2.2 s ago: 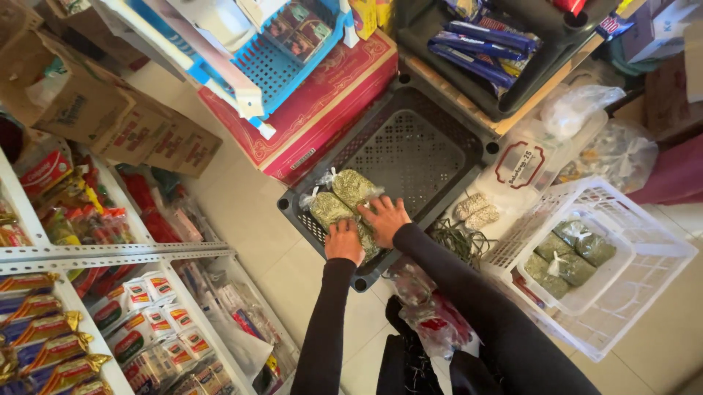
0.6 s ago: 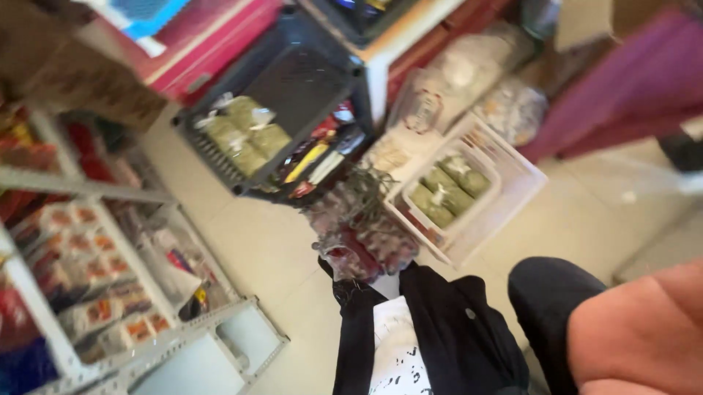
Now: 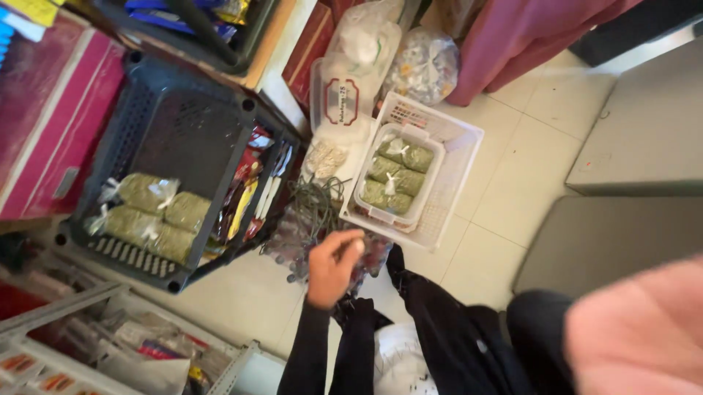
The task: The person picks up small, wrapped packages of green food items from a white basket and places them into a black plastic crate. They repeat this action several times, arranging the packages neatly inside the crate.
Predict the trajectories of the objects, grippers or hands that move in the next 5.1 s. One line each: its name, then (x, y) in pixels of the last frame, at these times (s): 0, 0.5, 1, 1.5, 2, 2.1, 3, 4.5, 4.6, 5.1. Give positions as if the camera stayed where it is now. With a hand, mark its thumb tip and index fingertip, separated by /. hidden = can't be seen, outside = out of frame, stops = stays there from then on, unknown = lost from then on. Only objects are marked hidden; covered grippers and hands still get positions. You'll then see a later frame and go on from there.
knotted bag of green mung beans: (386, 197) (386, 197) (376, 191) (375, 200) (376, 202) (376, 206) (319, 290) (295, 324) (293, 328) (267, 329)
left hand: (360, 246)/(361, 235) (379, 193)/(377, 190) (385, 192)/(375, 185) (384, 200)/(376, 189) (390, 213)/(381, 202) (387, 219)/(379, 207) (301, 299)/(301, 280) (264, 330)/(266, 315) (264, 332)/(266, 320) (227, 334)/(229, 325)
right hand: (447, 207)/(473, 182) (402, 186)/(403, 173) (405, 182)/(400, 158) (400, 188)/(394, 180) (390, 202)/(396, 195) (387, 208)/(393, 194) (328, 299)/(319, 289) (306, 327)/(298, 315) (303, 326)/(294, 317) (275, 345)/(271, 323)

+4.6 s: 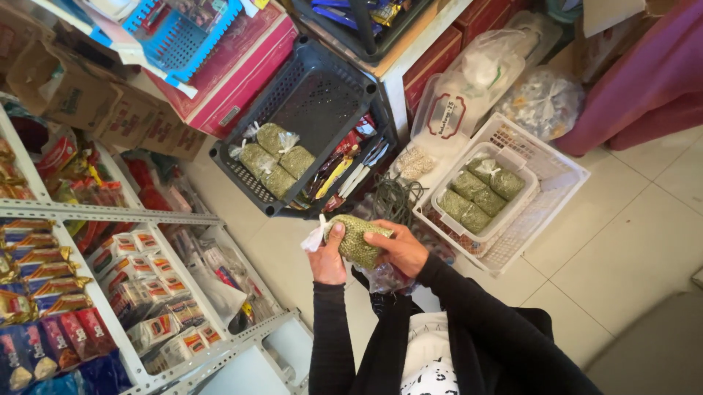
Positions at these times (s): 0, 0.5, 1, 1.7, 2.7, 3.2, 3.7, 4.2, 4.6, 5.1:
knotted bag of green mung beans: (357, 241) (338, 239) (280, 196) (266, 170) (256, 157) (239, 163) stops
knotted bag of green mung beans: (478, 192) (478, 192) (478, 192) (478, 192) (478, 192) (478, 192) (457, 187) (474, 200) (463, 182) (310, 267)
left hand: (340, 226)/(341, 223) (310, 223)/(312, 220) (249, 179)/(252, 177) (241, 157)/(239, 149) (245, 156)/(242, 142) (313, 197)/(309, 187) (353, 210)/(349, 199) (353, 233)/(349, 224) (330, 258)/(324, 248) (299, 287)/(293, 274)
right hand: (369, 235)/(363, 229) (340, 246)/(341, 233) (281, 192)/(284, 187) (262, 169)/(272, 165) (297, 170)/(304, 161) (445, 194)/(445, 195) (452, 181)/(465, 183) (463, 209)/(469, 194) (466, 183)/(476, 183) (328, 263)/(323, 253)

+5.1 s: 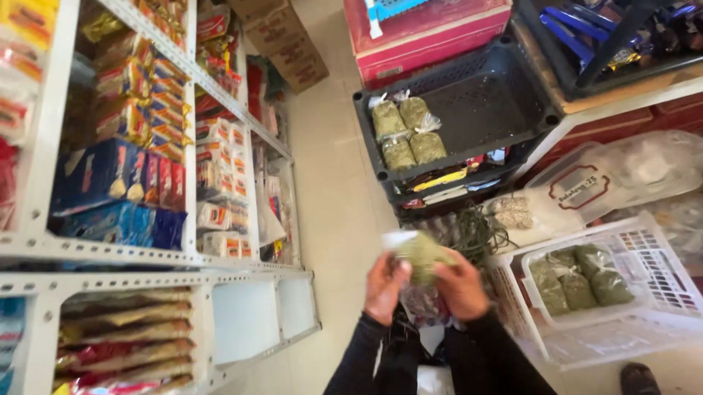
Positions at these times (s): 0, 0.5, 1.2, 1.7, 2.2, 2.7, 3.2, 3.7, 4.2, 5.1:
knotted bag of green mung beans: (421, 258) (351, 292) (338, 291) (354, 253) (358, 202) (401, 175) (413, 108) stops
left hand: (408, 271)/(402, 254) (330, 284)/(331, 270) (341, 304)/(334, 285) (347, 257)/(347, 249) (341, 198)/(340, 189) (381, 173)/(371, 169) (384, 160)/(366, 152) (385, 161)/(365, 152) (388, 158)/(367, 150) (366, 188)/(373, 191)
right hand: (440, 266)/(435, 252) (350, 292)/(347, 282) (340, 286)/(337, 281) (343, 242)/(343, 239) (349, 191)/(346, 189) (405, 166)/(401, 164) (418, 101)/(419, 100) (412, 99)/(424, 92) (388, 126)/(391, 94) (540, 119)/(550, 116)

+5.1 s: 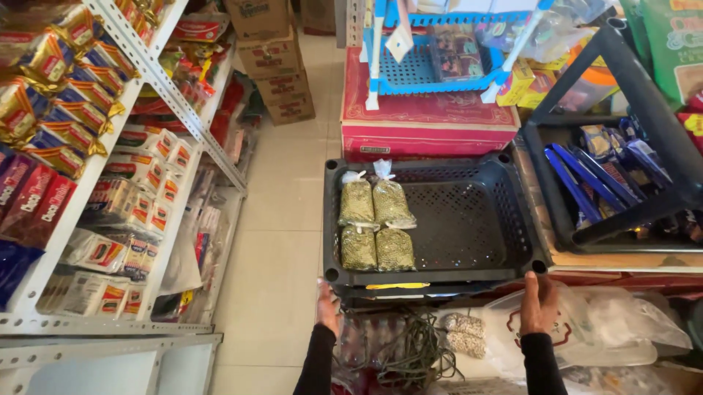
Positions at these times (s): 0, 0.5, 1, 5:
right hand: (530, 273)/(540, 271) (536, 263)/(531, 261) (538, 264)/(532, 261) outside

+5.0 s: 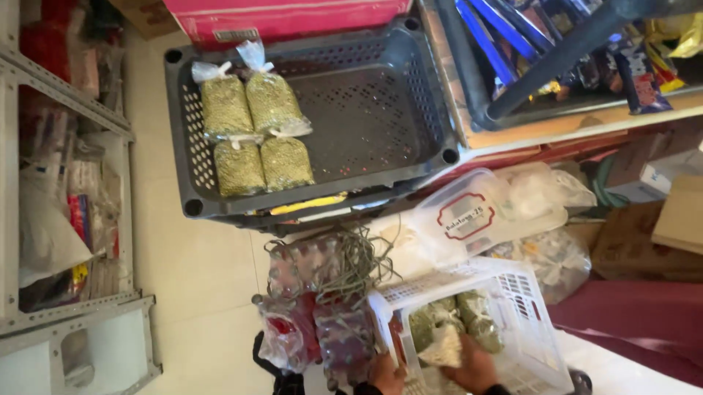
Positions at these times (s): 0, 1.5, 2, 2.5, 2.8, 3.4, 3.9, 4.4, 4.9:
knotted bag of green mung beans: (479, 319) (488, 327) (450, 350) (383, 389) outside outside outside outside outside
bag of beige beans: (443, 347) (449, 383) (449, 383) hidden hidden hidden hidden hidden hidden
right hand: (440, 366)/(455, 329) (473, 339)/(489, 324) unknown

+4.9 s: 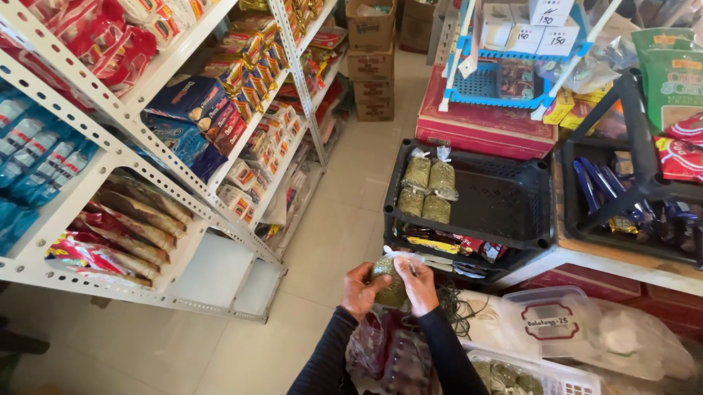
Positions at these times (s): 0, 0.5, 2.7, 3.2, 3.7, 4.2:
knotted bag of green mung beans: (390, 281) (401, 267) (408, 203) stops
left hand: (388, 277)/(385, 270) (400, 278)/(397, 277) (388, 252)/(382, 233) (378, 314)/(376, 293) (423, 346)/(426, 324) (386, 370)/(390, 349)

